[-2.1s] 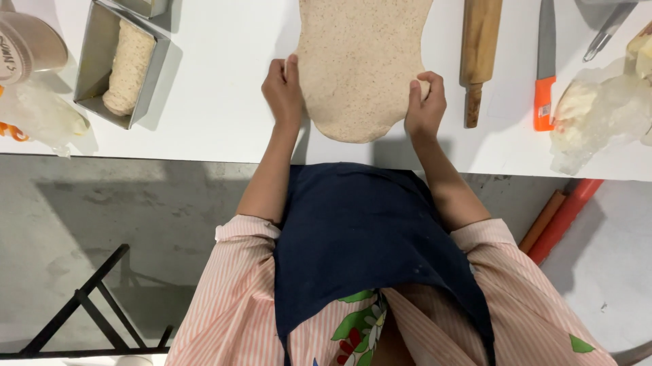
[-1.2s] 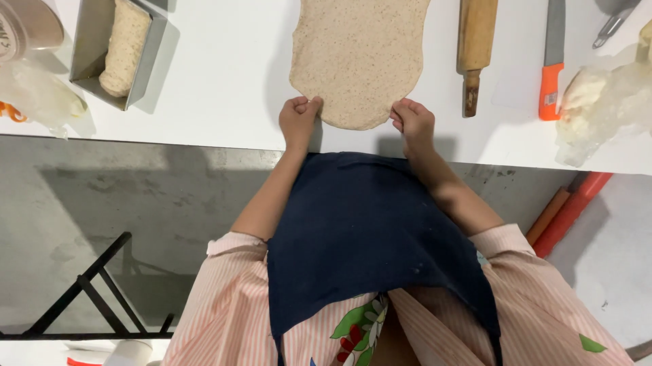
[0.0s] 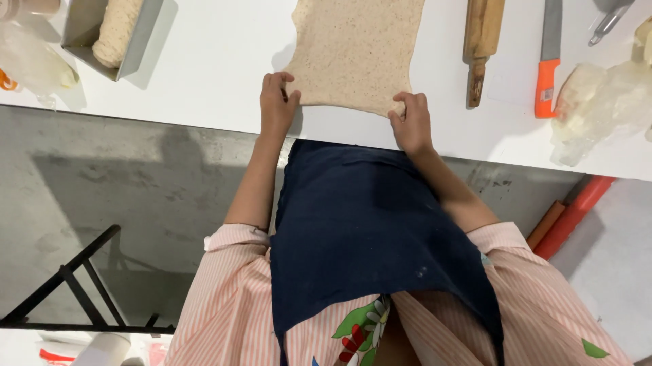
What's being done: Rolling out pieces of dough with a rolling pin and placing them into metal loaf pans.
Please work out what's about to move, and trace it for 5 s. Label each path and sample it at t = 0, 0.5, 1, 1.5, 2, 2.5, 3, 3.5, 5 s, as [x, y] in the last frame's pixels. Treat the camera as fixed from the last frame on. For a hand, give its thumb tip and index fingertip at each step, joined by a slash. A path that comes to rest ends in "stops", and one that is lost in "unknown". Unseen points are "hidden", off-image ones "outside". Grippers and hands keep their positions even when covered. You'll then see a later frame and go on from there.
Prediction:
speckled dough piece: [356, 46] [347, 38] [347, 39] [369, 44] [378, 45] [378, 48] [377, 47] [377, 41] [386, 36]
left hand: [298, 95]/[290, 81] [290, 85]/[286, 69] [319, 71]/[301, 40] [337, 52]/[330, 17] [351, 45]/[346, 9] [368, 71]/[373, 45] [367, 70]/[370, 46] [366, 63]/[368, 53] [232, 135]/[235, 137]
right hand: [391, 115]/[396, 100] [384, 111]/[384, 94] [364, 74]/[386, 40] [362, 80]/[365, 51] [375, 76]/[374, 56] [374, 61]/[374, 57] [374, 55]/[377, 53] [415, 49]/[409, 57] [409, 82]/[401, 82]

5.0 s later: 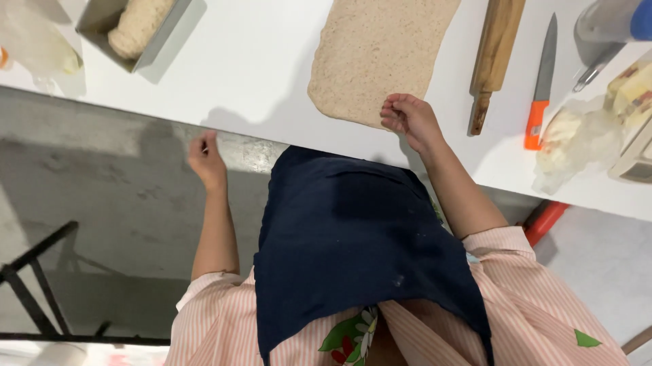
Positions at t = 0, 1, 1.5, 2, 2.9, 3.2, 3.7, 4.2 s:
speckled dough piece: [379, 53] [337, 45] [336, 37] [339, 47] [354, 39] [366, 30] [364, 6] [356, 18]
left hand: [212, 134]/[214, 136] [208, 166]/[198, 165] [256, 84]/[250, 75] [258, 70]/[262, 65] [282, 78]/[286, 72] [351, 44]/[350, 11] outside outside
right hand: [397, 100]/[390, 99] [317, 111]/[307, 91] [287, 94]/[280, 72] [274, 99]/[268, 69] [380, 98]/[387, 81] [380, 40]/[400, 11] outside outside

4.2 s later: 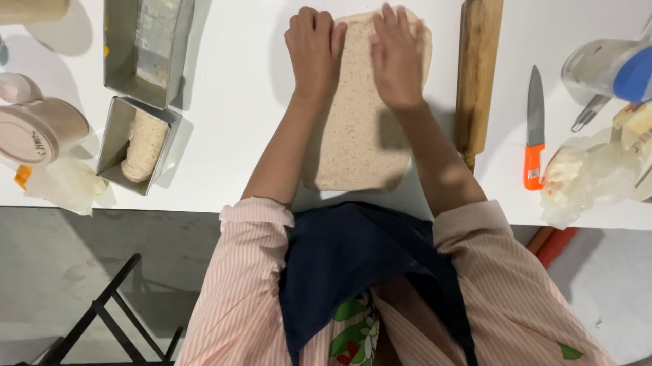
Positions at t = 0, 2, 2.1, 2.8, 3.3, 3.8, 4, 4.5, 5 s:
speckled dough piece: [363, 102] [367, 121] [366, 129] [366, 139] [368, 146] [367, 146] [368, 140] [378, 110] [382, 82]
left hand: [345, 22]/[328, 28] [339, 69]/[329, 75] [340, 89]/[331, 73] [325, 131]/[310, 106] [349, 183]/[345, 153] [349, 219]/[362, 193] [342, 215]/[354, 191] [357, 141]/[359, 112] [359, 21]/[356, 5]
right hand: [373, 39]/[379, 12] [417, 79]/[416, 66] [410, 107]/[420, 82] [399, 147]/[414, 124] [376, 179]/[392, 152] [364, 210]/[360, 191] [383, 202]/[385, 184] [399, 149]/[412, 122] [420, 29]/[421, 10]

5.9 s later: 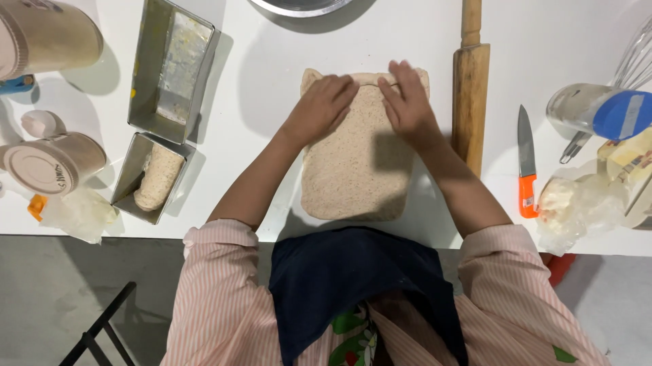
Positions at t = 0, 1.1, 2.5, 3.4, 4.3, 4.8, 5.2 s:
speckled dough piece: [360, 142] [362, 160] [363, 173] [366, 176] [367, 172] [355, 175] [353, 177]
left hand: [350, 103]/[357, 81] [338, 94]/[339, 66] [335, 164]/[339, 139] [362, 145]/[362, 142] [359, 138]/[358, 138] [283, 162]/[282, 164] [229, 241]/[230, 240]
right hand: [385, 95]/[380, 81] [408, 111]/[409, 95] [385, 169]/[382, 145] [394, 146]/[397, 122] [395, 148]/[399, 126] [395, 146]/[397, 123] [396, 135]/[399, 112]

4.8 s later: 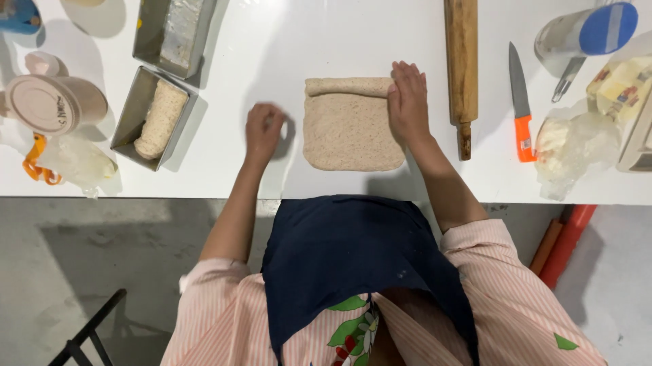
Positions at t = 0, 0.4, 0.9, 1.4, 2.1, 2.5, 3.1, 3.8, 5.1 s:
speckled dough piece: [354, 122] [351, 129] [343, 140] [349, 155] [341, 155] [342, 151] [353, 160] [355, 163] [342, 167]
left hand: [281, 115]/[279, 118] [228, 208]/[229, 208] [217, 237]/[205, 237] [329, 113]/[330, 90] [300, 140]/[304, 118] [302, 141]/[309, 119] [342, 168]/[350, 138] [307, 146]/[323, 132] [341, 161]/[340, 129]
right hand: [392, 85]/[392, 64] [392, 76]/[394, 55] [310, 122]/[315, 92] [377, 103]/[377, 80] [374, 148]/[376, 121] [369, 154]/[378, 122] [374, 154]/[366, 128] [332, 193]/[326, 168] [354, 165]/[353, 139]

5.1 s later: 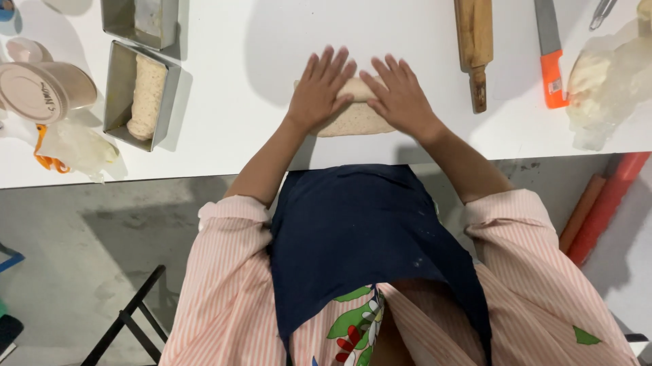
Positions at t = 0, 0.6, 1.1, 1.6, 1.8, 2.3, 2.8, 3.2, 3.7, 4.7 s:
speckled dough piece: [356, 105] [352, 116] [364, 125] [365, 124] [355, 120] [357, 102] [373, 93] [361, 89] [363, 93] [369, 91]
left hand: [353, 98]/[350, 61] [334, 89]/[336, 60] [339, 145]/[349, 115] [346, 156]/[357, 122] [352, 137]/[355, 101] [340, 121]/[343, 99] [329, 120]/[331, 97] [308, 115]/[296, 72] [346, 104]/[352, 117] [349, 105]/[332, 71]
right hand: [368, 102]/[365, 70] [377, 105]/[373, 79] [390, 142]/[385, 113] [391, 144]/[389, 113] [379, 132]/[376, 103] [391, 119]/[381, 76] [412, 103]/[405, 74] [398, 109]/[392, 87] [394, 114]/[402, 93] [391, 109]/[394, 65]

